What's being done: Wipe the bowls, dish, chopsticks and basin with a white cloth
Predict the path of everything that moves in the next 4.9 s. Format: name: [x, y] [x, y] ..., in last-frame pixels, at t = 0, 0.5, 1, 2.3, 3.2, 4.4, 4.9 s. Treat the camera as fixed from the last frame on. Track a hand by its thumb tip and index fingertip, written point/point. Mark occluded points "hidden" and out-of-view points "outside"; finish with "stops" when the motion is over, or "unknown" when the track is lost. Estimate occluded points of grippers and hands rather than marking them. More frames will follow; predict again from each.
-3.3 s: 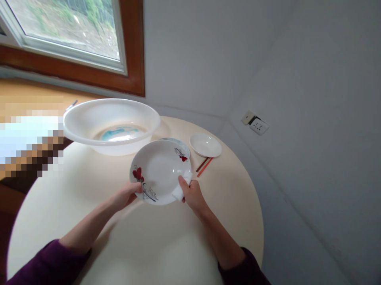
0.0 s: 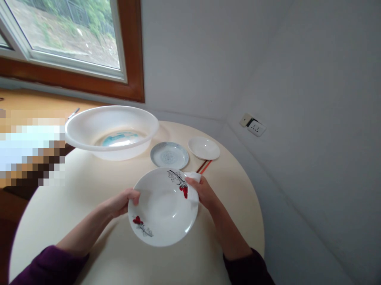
white bowl with red flower pattern: [163, 207] [166, 212] [165, 191] [163, 186] [159, 196] [161, 224] [163, 213]
white cloth: [193, 186] [195, 175] [201, 173] [189, 183] [175, 211] [178, 175] hidden
left hand: [138, 202]/[144, 200] [150, 192]/[152, 190] [150, 189]/[156, 184] [154, 181]/[156, 181] [161, 183]/[157, 182] unknown
right hand: [185, 178]/[182, 181] [188, 171]/[183, 175] [198, 170]/[199, 169] [184, 192]/[190, 171] [170, 218]/[181, 190] [187, 180]/[173, 180] [175, 178]/[166, 184]

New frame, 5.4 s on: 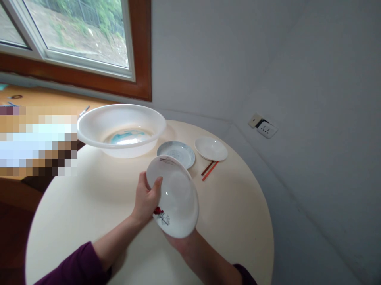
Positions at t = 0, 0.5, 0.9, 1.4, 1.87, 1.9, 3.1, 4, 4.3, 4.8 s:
white bowl with red flower pattern: [172, 196] [167, 181] [171, 193] [171, 194] [169, 191] [169, 191] [167, 190] [165, 183] [164, 180] [165, 179]
white cloth: hidden hidden hidden hidden hidden hidden hidden [196, 200] [189, 208] [188, 202]
left hand: [161, 176]/[156, 176] [151, 170]/[145, 170] [164, 177]/[160, 178] [162, 177]/[158, 178] [160, 175]/[154, 177] [160, 176]/[155, 178] [158, 175]/[154, 177] [152, 173]/[150, 175] [147, 171]/[147, 175] [143, 170]/[144, 177]

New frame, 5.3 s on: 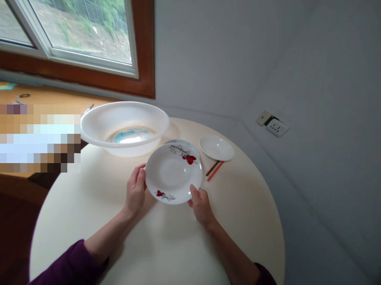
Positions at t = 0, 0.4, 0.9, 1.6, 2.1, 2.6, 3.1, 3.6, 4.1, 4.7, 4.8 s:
white bowl with red flower pattern: [173, 173] [186, 155] [185, 150] [184, 151] [182, 152] stops
white cloth: [191, 200] [190, 197] [188, 188] stops
left hand: [144, 168]/[149, 166] [152, 172]/[156, 169] [154, 174]/[156, 172] [155, 174]/[157, 173] [155, 174]/[157, 173] [156, 175]/[158, 174] [156, 175]/[158, 174] [156, 175]/[158, 174] [157, 175]/[158, 174] [156, 176]/[156, 177] [156, 176]/[156, 177]
right hand: [189, 184]/[191, 197] [193, 171]/[196, 183] [191, 162]/[194, 175] [190, 163]/[192, 174] [190, 162]/[188, 172] [190, 162]/[186, 173] [190, 162]/[186, 174] [191, 162]/[185, 173] [192, 162]/[183, 172] [191, 162]/[186, 172] [191, 163]/[186, 172]

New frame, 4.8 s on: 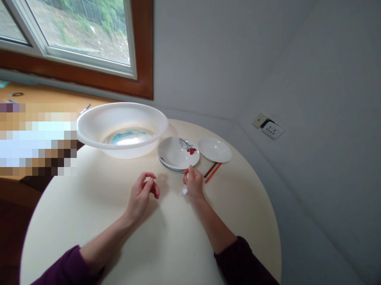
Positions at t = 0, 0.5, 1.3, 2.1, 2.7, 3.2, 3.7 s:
white cloth: [185, 190] [186, 189] hidden hidden hidden [218, 164] hidden
right hand: [190, 164]/[185, 174] [193, 165]/[190, 175] [209, 164]/[219, 156] [211, 161]/[213, 161] [212, 161]/[211, 160] [213, 161]/[212, 160] [216, 160]/[215, 159]

